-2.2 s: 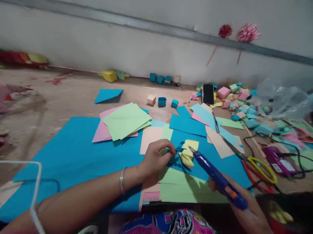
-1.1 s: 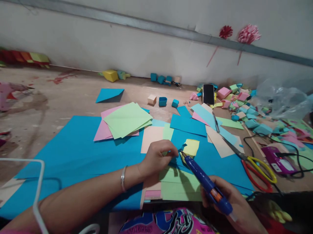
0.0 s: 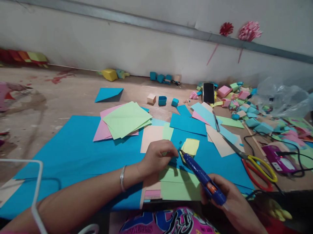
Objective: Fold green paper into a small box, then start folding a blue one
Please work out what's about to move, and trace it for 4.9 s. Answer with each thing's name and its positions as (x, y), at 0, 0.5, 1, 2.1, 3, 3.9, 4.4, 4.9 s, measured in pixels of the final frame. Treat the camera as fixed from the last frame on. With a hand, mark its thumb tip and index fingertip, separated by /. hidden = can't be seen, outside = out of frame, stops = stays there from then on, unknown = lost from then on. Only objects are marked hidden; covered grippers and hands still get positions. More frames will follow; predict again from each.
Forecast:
blue hot glue gun: (203, 178) (204, 178) (203, 178) hidden (213, 152) (213, 152) (207, 149) (204, 176)
small blue paper strip: (179, 152) (179, 153) (179, 153) (181, 159) (184, 166) (184, 164) (184, 163) (177, 147)
left hand: (175, 152)/(178, 159) (175, 152)/(178, 159) (176, 153)/(178, 160) (180, 160)/(177, 155) (184, 170)/(182, 167) (185, 165)/(183, 167) (182, 161)/(185, 162) (179, 151)/(178, 149)

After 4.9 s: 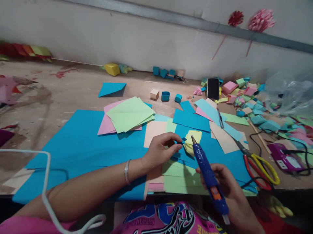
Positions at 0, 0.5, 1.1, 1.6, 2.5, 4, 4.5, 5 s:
blue hot glue gun: (207, 171) (212, 169) (208, 168) (210, 167) (219, 140) (260, 136) (252, 132) (257, 128)
small blue paper strip: (181, 142) (181, 142) (183, 143) (183, 143) (188, 153) (182, 140) stops
left hand: (182, 146)/(182, 144) (181, 146)/(182, 146) (180, 148)/(184, 150) (181, 148)/(184, 150) (185, 154)/(187, 153) (181, 147)/(181, 139) (180, 144)/(180, 137) (180, 144)/(180, 137)
right hand: (209, 185)/(207, 169) (218, 188)/(205, 172) (216, 189)/(205, 174) (216, 187)/(206, 172) (189, 158)/(198, 141) (245, 147)/(253, 137) (260, 140)/(259, 128) (257, 137)/(259, 123)

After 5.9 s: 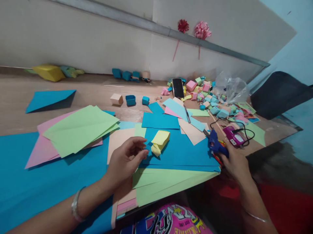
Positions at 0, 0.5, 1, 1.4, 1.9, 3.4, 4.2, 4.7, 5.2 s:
blue hot glue gun: (216, 144) (208, 154) (154, 136) (148, 145) (161, 137) (185, 132) (218, 109) (226, 103) (231, 102)
small blue paper strip: (148, 147) (146, 144) (143, 142) (133, 135) stops
folded yellow paper: (160, 142) (160, 142) (160, 142) (147, 155) (149, 148) (159, 141) (195, 118) (206, 111) (207, 113)
red and yellow handled scissors: (214, 147) (204, 155) stops
left hand: (147, 151)/(147, 142) (144, 148)/(142, 139) (140, 143)/(138, 138) (155, 163)/(147, 144) (144, 149)/(141, 145) (148, 155)/(143, 146) (150, 158)/(155, 144) (149, 155)/(152, 143) (148, 154)/(152, 142)
right hand: (221, 150)/(224, 139) (224, 160)/(219, 144) (173, 137)/(165, 115) (170, 143)/(171, 118) (165, 145)/(169, 126) (169, 143)/(178, 138) unknown

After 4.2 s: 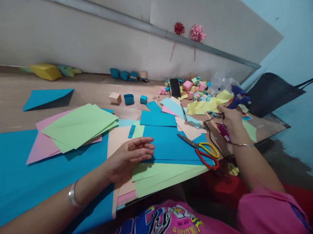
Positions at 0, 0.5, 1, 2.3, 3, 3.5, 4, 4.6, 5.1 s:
blue hot glue gun: (211, 106) (219, 101) (224, 100) (200, 121) stops
small blue paper strip: (132, 131) (132, 131) (132, 131) hidden (132, 133) (141, 134) (140, 136) stops
folded yellow paper: (191, 115) (201, 109) stops
left hand: (148, 151)/(153, 139) (147, 149)/(151, 138) (146, 148)/(150, 137) (128, 130)/(131, 128) (131, 138)/(129, 139) (135, 138)/(139, 137) (137, 142)/(143, 137) (136, 139)/(137, 135) (136, 137)/(136, 135)

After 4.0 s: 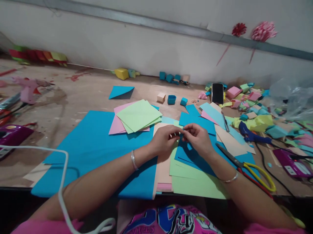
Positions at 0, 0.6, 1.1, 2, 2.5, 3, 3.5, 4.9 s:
small blue paper strip: (181, 133) (179, 132) (179, 134) (180, 133) (179, 132) (191, 105) (186, 109) (186, 109)
red and yellow handled scissors: (245, 169) (245, 169) (245, 169) (245, 169) (245, 169) (242, 166) (240, 164) (265, 153)
left hand: (178, 138)/(184, 134) (177, 135)/(179, 132) (180, 133)/(179, 131) (181, 135)/(180, 133) (178, 134)/(180, 132) (187, 154)/(187, 151) (186, 163)/(192, 150) (186, 167)/(191, 154)
right hand: (183, 131)/(184, 130) (183, 136)/(180, 133) (183, 136)/(182, 135) (182, 136)/(183, 135) (181, 136)/(181, 135) (193, 107)/(193, 103) (256, 175)/(247, 164) (236, 159)/(232, 151)

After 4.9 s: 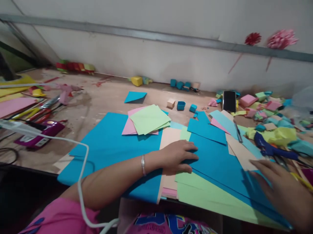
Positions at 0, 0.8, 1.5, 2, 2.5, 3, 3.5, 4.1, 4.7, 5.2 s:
blue paper rectangle: (207, 131) (207, 131) (207, 131) (207, 131) (197, 125) (199, 127) (189, 128) (186, 131) stops
light blue paper strip: (248, 144) (248, 144) (248, 144) (248, 144) (248, 144) (248, 144) (248, 144) (248, 144) (243, 133) (268, 147)
left hand: (192, 174)/(199, 160) (187, 170)/(193, 154) (183, 148)/(181, 151) (185, 152)/(178, 154) (185, 154)/(177, 155) (183, 152)/(178, 154) (184, 148)/(187, 143) (180, 148)/(185, 143) (181, 150)/(185, 145) (180, 151)/(185, 145)
right hand: (250, 173)/(246, 164) (194, 170)/(189, 151) (191, 147)/(187, 144) (187, 152)/(188, 156) (193, 141)/(191, 132) (196, 141)/(191, 134) (192, 144)/(185, 142) (202, 138)/(200, 136) (253, 145)/(248, 132) (280, 148)/(273, 146)

